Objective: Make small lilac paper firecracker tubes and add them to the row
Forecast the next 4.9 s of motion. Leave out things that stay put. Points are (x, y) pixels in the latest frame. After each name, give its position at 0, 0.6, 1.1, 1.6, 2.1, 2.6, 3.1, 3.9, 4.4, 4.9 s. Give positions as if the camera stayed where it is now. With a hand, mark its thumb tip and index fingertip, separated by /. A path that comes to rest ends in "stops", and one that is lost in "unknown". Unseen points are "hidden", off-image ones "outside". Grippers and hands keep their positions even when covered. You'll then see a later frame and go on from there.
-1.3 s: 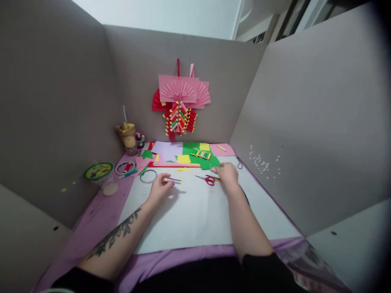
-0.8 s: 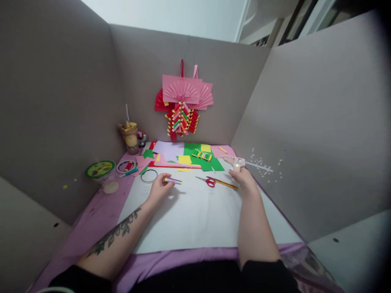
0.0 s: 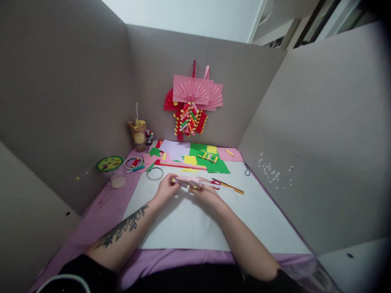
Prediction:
pink hot glue gun: (193, 183) (193, 184) (193, 184) (194, 183) (196, 183) (197, 182) (199, 181) (209, 169) (226, 173) (240, 177)
lilac paper tube with yellow ends: (179, 181) (182, 183) (182, 182) (180, 181) (177, 178) stops
left hand: (180, 185)/(179, 178) (180, 185)/(181, 179) (180, 186)/(181, 179) (180, 184)/(179, 177) (179, 182)/(176, 175) (176, 179)/(173, 172) (175, 178)/(171, 171) (175, 177)/(171, 171) (176, 178)/(172, 171) (178, 179)/(175, 172)
right hand: (190, 189)/(190, 186) (190, 189)/(191, 186) (190, 189)/(192, 186) (191, 189)/(192, 186) (192, 188)/(193, 184) (194, 187)/(194, 182) (195, 186)/(194, 180) (204, 177)/(204, 175) unknown

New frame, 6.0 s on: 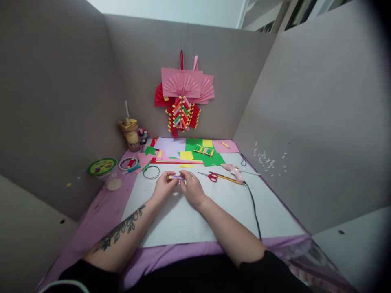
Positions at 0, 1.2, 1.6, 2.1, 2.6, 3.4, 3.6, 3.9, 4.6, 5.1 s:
right hand: (183, 181)/(178, 172) (182, 182)/(182, 170) (193, 172)/(194, 163) (195, 170)/(193, 174) (183, 180)/(183, 178) (183, 180)/(183, 178) (184, 180)/(183, 179) (185, 179)/(186, 170) (196, 169)/(194, 174) (194, 170)/(192, 170)

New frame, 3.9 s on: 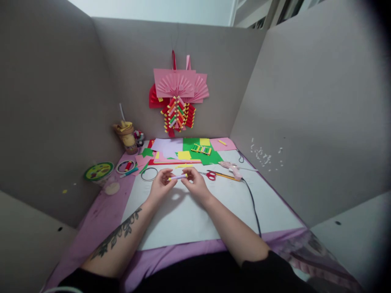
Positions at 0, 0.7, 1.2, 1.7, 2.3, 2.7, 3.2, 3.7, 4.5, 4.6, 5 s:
lilac paper tube with yellow ends: (178, 177) (175, 176) (174, 175) (179, 179) (174, 175) (177, 176) (179, 183) (179, 186) (176, 195) stops
left hand: (177, 179)/(172, 171) (174, 178)/(170, 171) (172, 178)/(169, 171) (176, 182)/(177, 176) (173, 177)/(170, 171) (177, 180)/(173, 177) (178, 183)/(181, 183) (180, 185)/(182, 184) (179, 187)/(178, 187) stops
right hand: (182, 179)/(183, 171) (193, 168)/(191, 174) (191, 170)/(189, 170) (182, 180)/(181, 174) (188, 172)/(188, 171) (185, 175)/(186, 176) (181, 183)/(180, 185) (181, 184)/(181, 185) stops

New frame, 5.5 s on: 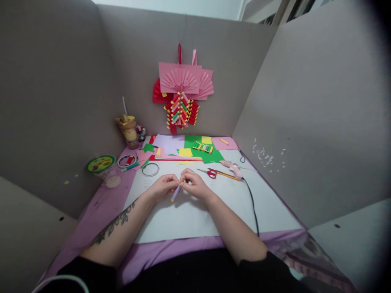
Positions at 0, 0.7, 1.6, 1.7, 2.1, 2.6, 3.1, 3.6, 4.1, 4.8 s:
lilac paper tube with yellow ends: (176, 192) (177, 191) (176, 177) (176, 176) (174, 173) (176, 176) (176, 176) (177, 176) (179, 178) (181, 179)
left hand: (181, 183)/(177, 186) (181, 182)/(179, 185) (180, 179)/(179, 177) (180, 179)/(178, 174) (177, 175)/(172, 168) (178, 177)/(174, 170) (179, 178)/(175, 171) (179, 178)/(175, 171) (181, 180)/(178, 173) (184, 183)/(179, 176)
right hand: (179, 183)/(182, 186) (181, 181)/(183, 182) (181, 179)/(183, 172) (181, 179)/(182, 174) (178, 180)/(180, 180) (186, 175)/(189, 177) (184, 175)/(185, 175) (185, 176)/(189, 180) (180, 178)/(181, 178) (181, 177)/(182, 177)

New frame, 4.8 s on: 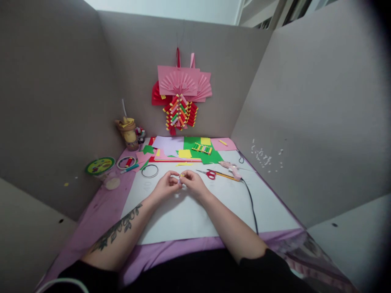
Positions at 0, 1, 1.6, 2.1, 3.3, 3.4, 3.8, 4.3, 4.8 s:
left hand: (184, 184)/(178, 177) (183, 185)/(179, 177) (182, 184)/(179, 176) (181, 182)/(178, 175) (174, 177)/(172, 173) (173, 176)/(171, 174) (174, 177)/(170, 177) (176, 177)/(173, 171) (174, 176)/(173, 175)

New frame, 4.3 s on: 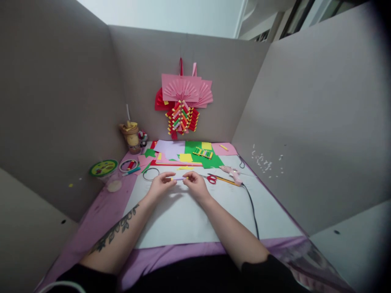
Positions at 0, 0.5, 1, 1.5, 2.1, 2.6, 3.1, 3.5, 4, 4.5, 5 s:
right hand: (184, 180)/(184, 177) (186, 177)/(185, 177) (189, 175)/(190, 172) (188, 176)/(192, 169) (189, 175)/(193, 169) (193, 178)/(193, 172) (193, 178)/(195, 173) (193, 179)/(194, 173) (192, 179)/(191, 172) (187, 175)/(189, 173) (191, 173)/(190, 171)

